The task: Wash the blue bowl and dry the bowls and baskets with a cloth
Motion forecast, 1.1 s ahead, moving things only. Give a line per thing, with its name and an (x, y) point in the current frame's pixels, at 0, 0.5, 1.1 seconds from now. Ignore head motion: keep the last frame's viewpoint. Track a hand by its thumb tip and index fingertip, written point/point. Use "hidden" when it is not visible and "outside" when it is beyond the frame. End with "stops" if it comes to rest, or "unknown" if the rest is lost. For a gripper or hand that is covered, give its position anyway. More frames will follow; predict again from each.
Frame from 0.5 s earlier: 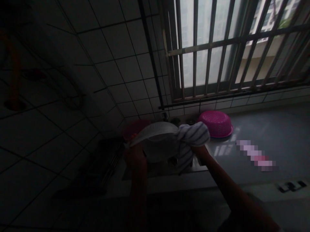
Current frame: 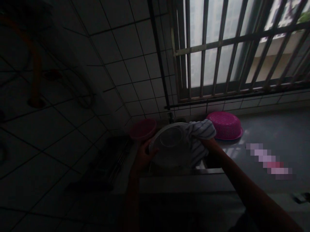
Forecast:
left hand: (158, 147)/(154, 138) (168, 143)/(165, 128) (155, 136)/(154, 135)

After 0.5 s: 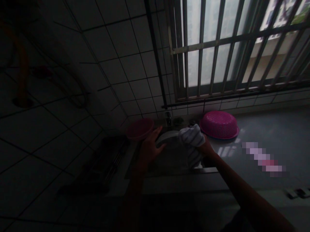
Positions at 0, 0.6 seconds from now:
translucent white plastic basket: (171, 151) (168, 144)
left hand: (165, 144)/(163, 128) (152, 137)/(151, 135)

